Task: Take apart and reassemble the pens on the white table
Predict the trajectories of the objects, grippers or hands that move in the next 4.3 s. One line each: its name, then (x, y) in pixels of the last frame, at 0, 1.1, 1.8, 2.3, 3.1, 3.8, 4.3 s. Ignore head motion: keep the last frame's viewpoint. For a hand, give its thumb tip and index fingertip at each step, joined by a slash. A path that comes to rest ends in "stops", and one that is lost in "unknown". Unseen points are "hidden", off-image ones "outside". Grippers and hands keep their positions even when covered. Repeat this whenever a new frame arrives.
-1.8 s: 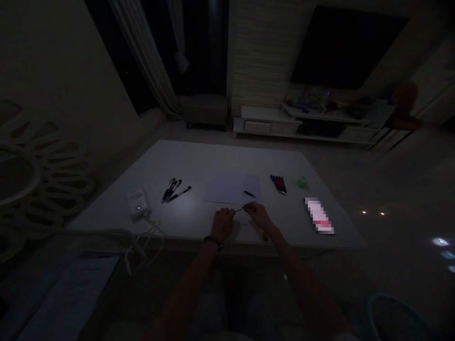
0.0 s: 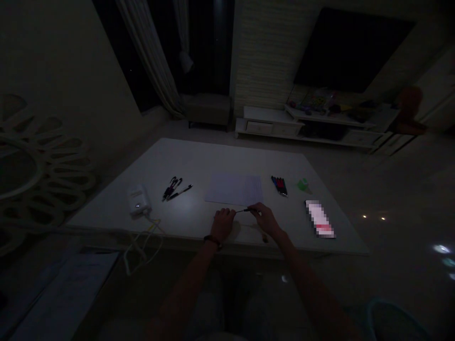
dark retractable pen: (230, 213) (235, 214) (236, 216) (237, 217) (233, 218) (257, 211) (270, 199)
black pen grip section: (249, 209) (241, 214) (242, 216) (242, 217) (242, 226) (248, 220) (261, 204)
left hand: (231, 217)/(234, 216) (235, 219)/(236, 217) (235, 220)/(237, 218) (236, 220)/(237, 219) (231, 211)/(235, 212) (244, 214)/(245, 212) (226, 212)/(225, 202)
right hand: (252, 211)/(248, 209) (242, 211)/(244, 222) (244, 212)/(246, 224) (243, 214)/(246, 224) (245, 224)/(242, 231) (266, 202)/(259, 207) (282, 190)/(278, 200)

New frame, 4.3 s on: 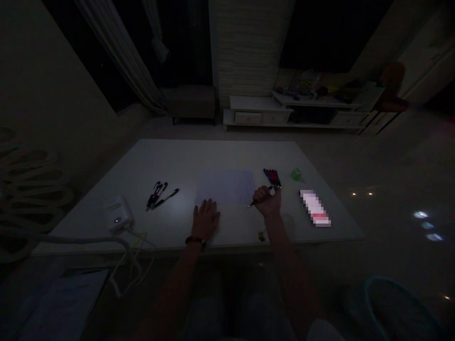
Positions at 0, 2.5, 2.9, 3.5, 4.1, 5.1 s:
dark retractable pen: (263, 197) hidden (281, 179) stops
black and clear retractable pen: (166, 199) (166, 199) (166, 199) (168, 198) (209, 209) (225, 217)
black pen grip section: (158, 205) (158, 205) (158, 205) (193, 211) (221, 216) (233, 215)

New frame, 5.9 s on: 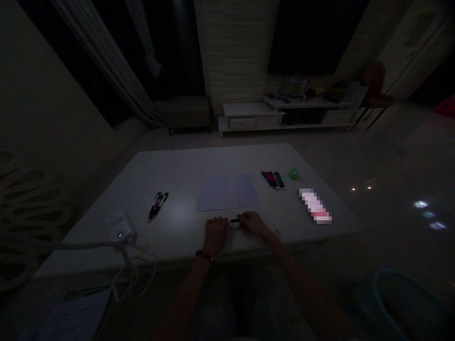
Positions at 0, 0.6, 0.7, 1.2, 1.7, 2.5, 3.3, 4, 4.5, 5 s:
black pen grip section: (236, 221) (235, 221) (235, 220) (235, 219) (237, 219) (242, 211) stops
left hand: (226, 225)/(228, 225) (225, 224)/(227, 224) (226, 224)/(227, 224) (225, 224)/(227, 223) (226, 225)/(229, 221) (223, 226)/(228, 222) (224, 227)/(229, 223) (227, 228)/(233, 223) (207, 225)/(208, 216) (183, 240)/(182, 232)
right hand: (237, 218)/(238, 222) (236, 217)/(237, 219) (236, 218)/(237, 219) (236, 220)/(237, 219) (238, 217)/(240, 217) (244, 214)/(243, 214) (249, 214)/(247, 213) (249, 219)/(249, 218) (293, 231)/(291, 222) (301, 234)/(299, 228)

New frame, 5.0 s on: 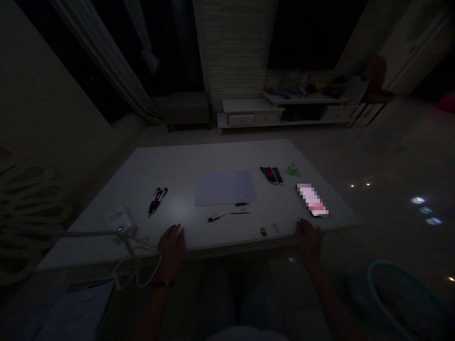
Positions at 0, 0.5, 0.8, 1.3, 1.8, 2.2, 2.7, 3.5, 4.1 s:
thin pen ink refill: (240, 213) (240, 213) (239, 214) (233, 218) (232, 218) (232, 217) (233, 216) (233, 217) hidden
left hand: (183, 233)/(182, 226) (220, 217)/(223, 213) (219, 217)/(223, 212) (225, 222)/(230, 218) (227, 221)/(228, 221) (228, 221)/(229, 222) (228, 220)/(228, 221) (228, 220)/(228, 221) (228, 224)/(232, 219)
right hand: (298, 227)/(297, 222) (246, 213)/(246, 213) (246, 213)/(246, 213) (238, 217)/(236, 218) (246, 212)/(244, 207) (245, 210)/(243, 210) (240, 216)/(237, 216) (239, 216)/(237, 216) (234, 218)/(233, 213)

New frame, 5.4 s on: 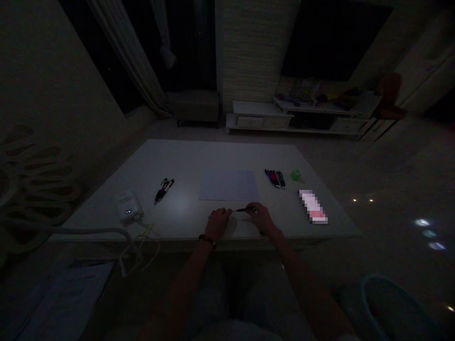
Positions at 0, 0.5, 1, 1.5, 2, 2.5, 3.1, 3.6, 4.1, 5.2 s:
right hand: (247, 211)/(246, 210) (242, 212)/(241, 211) (240, 213)/(239, 213) (238, 212)/(238, 212) (238, 210)/(239, 215) (238, 210)/(240, 220) (239, 211)/(241, 221) (239, 214)/(241, 219) (239, 212)/(241, 221) (238, 212)/(237, 218)

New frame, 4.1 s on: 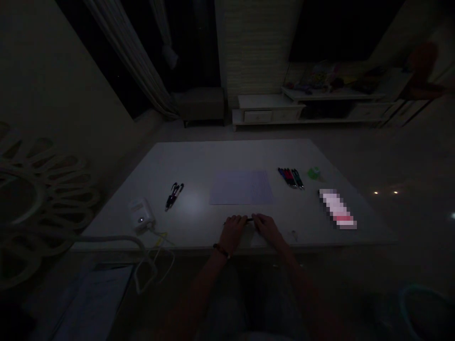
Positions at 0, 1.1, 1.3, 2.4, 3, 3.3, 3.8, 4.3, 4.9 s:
black and clear retractable pen: (242, 220) (241, 219) (242, 218) (275, 195) (273, 195) (269, 185) (264, 180) (260, 177) (273, 175)
black pen grip section: (251, 220) (249, 218) (250, 219) (266, 205) (266, 202) (259, 188) (255, 184) (253, 181) hidden
left hand: (244, 225)/(247, 220) (240, 223)/(245, 215) (241, 224)/(248, 214) (243, 217)/(241, 206) unknown
right hand: (253, 216)/(255, 226) (252, 216)/(251, 222) (248, 224)/(247, 221) (290, 183)/(285, 197) (280, 181)/(278, 188) (267, 176)/(260, 184) unknown

